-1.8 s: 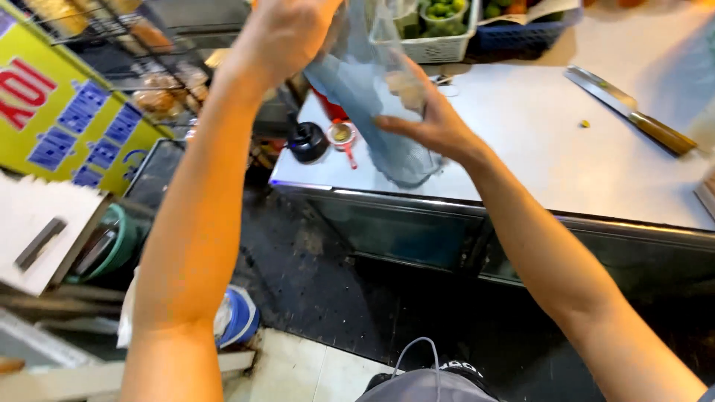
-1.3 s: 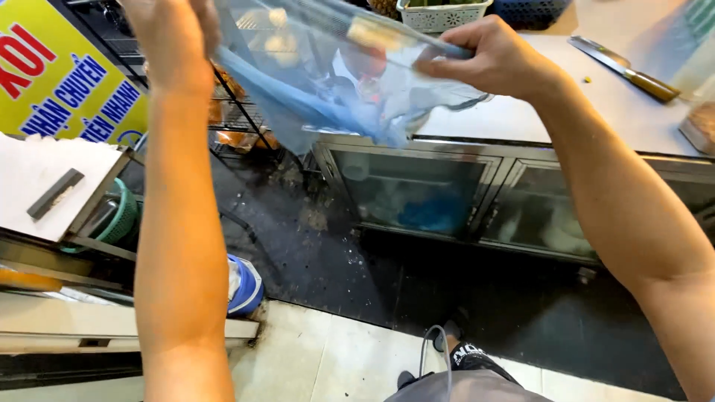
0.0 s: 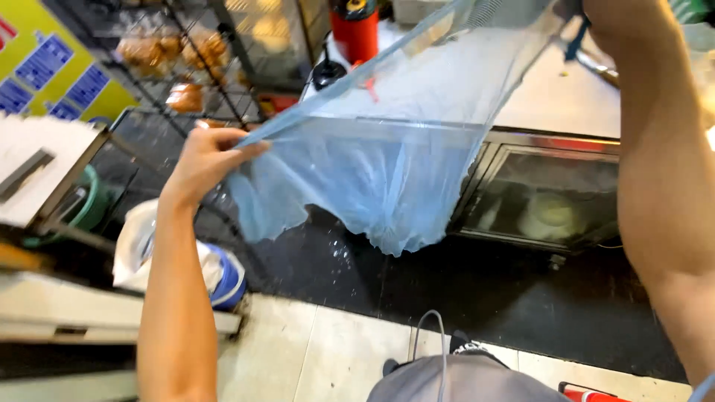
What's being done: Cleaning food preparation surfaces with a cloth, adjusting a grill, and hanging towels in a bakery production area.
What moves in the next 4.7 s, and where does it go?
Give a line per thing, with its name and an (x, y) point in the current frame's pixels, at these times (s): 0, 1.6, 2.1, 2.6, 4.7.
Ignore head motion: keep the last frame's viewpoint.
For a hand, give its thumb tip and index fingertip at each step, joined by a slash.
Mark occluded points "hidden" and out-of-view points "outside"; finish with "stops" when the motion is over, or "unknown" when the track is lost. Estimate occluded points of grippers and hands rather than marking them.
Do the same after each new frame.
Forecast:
thin blue cloth: (380, 156) (396, 103) (409, 118) (300, 185) outside
left hand: (262, 151)/(259, 149) (424, 155)/(401, 111) (366, 117)/(366, 112) (284, 150)/(264, 113) unknown
right hand: (457, 21)/(470, 20) (489, 7)/(485, 15) (526, 102)/(528, 106) (335, 205)/(298, 152) unknown

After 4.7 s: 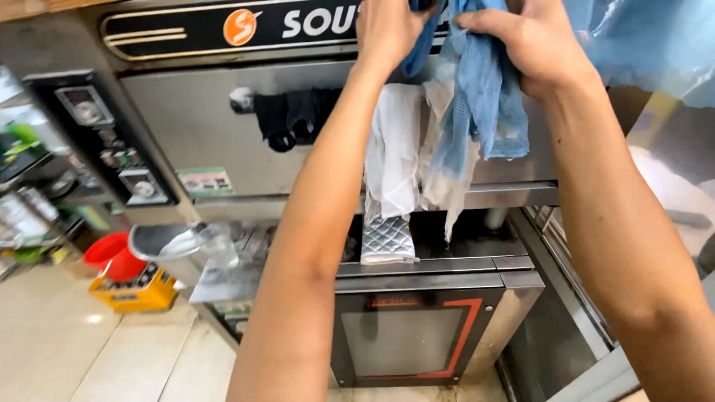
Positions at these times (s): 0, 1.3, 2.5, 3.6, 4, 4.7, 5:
thin blue cloth: (475, 78) (418, 100) hidden hidden hidden hidden hidden
right hand: (469, 26)/(469, 2) (404, 42)/(411, 35) outside unknown

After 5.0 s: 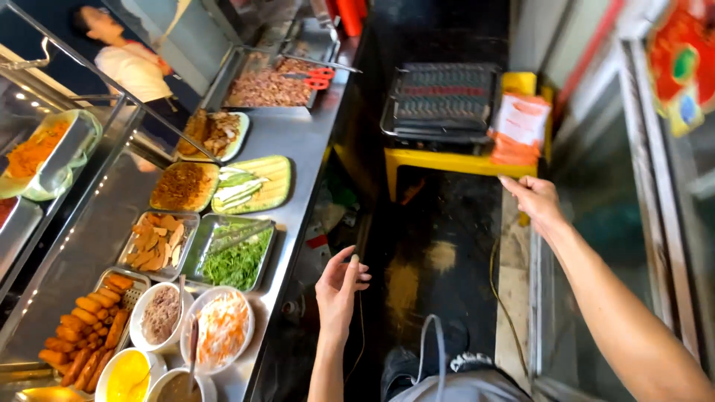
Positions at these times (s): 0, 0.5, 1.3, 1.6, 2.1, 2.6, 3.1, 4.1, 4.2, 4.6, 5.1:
striped woven towel: (444, 94) (444, 94) (444, 94) (444, 94) (444, 94) (458, 94) (487, 96) (483, 74) (484, 75) (477, 68) (465, 80)
left hand: (357, 261)/(354, 246) (392, 137)/(394, 132) (412, 72)/(412, 76) (425, 64)/(424, 68) (446, 56)/(443, 61) (470, 63)/(466, 57) (460, 84)/(454, 86) (442, 92)/(444, 90) (441, 95)/(443, 92) (469, 71)/(465, 53) (458, 71)/(451, 56)
right hand: (504, 177)/(516, 191) (497, 100)/(496, 106) (443, 79)/(441, 64) (445, 74)/(442, 60) (455, 70)/(455, 58) (486, 57)/(488, 54) (520, 60)/(521, 56) (521, 91)/(520, 87) (520, 91)/(518, 88) (487, 55)/(489, 43) (470, 52)/(471, 41)

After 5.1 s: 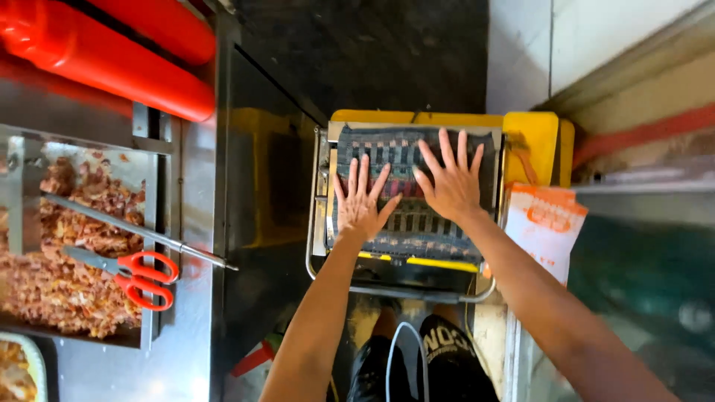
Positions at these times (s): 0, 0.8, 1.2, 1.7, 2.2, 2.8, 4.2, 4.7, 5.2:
left hand: (397, 201)/(385, 166) outside outside unknown
right hand: (417, 175)/(422, 145) outside outside outside outside outside outside unknown

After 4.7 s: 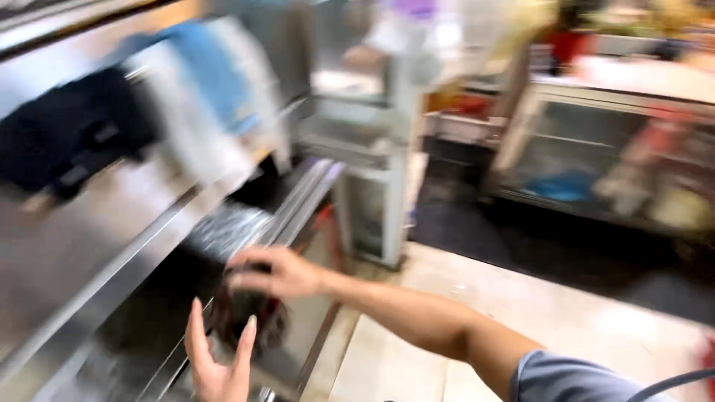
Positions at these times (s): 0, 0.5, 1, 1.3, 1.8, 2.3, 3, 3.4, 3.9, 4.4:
dark multicolored rag: (248, 307) (467, 328) outside (690, 379) (503, 316) (576, 318) (578, 331) (610, 311) (487, 304) (318, 377)
left hand: (253, 327)/(210, 301) (447, 272)/(448, 286) outside (602, 327)/(599, 322) (512, 275)/(506, 280) (480, 256)/(476, 252) (527, 240)/(531, 205) (583, 265)/(552, 242) (450, 293)/(467, 295) (277, 337)/(295, 336)
right hand: (238, 281)/(231, 266) (446, 248)/(438, 237) (490, 244)/(482, 249) (484, 273)/(484, 279) (475, 295)/(464, 294) (498, 328)/(484, 325) (533, 289)/(509, 281) (526, 274)/(506, 267) (440, 286)/(422, 284) (327, 378)/(321, 372)

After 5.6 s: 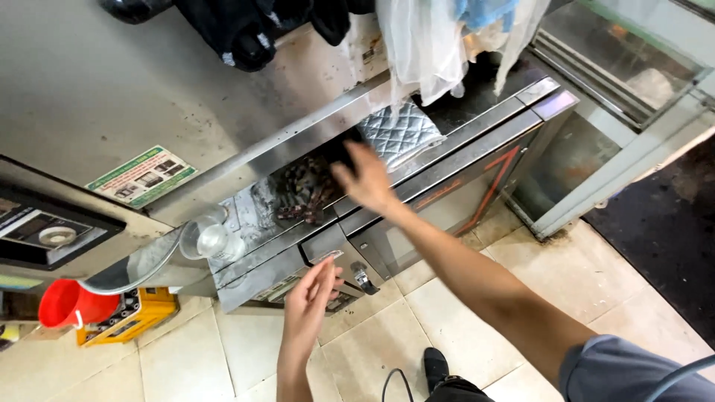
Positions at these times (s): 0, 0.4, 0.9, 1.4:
silver quilted oven mitt: (400, 132) (372, 138) (377, 127) hidden
left hand: (325, 271)/(327, 259) (325, 298)/(325, 282) (260, 316)/(278, 295) outside
right hand: (338, 169)/(352, 140) (352, 165)/(363, 140) (306, 263)/(295, 260) outside

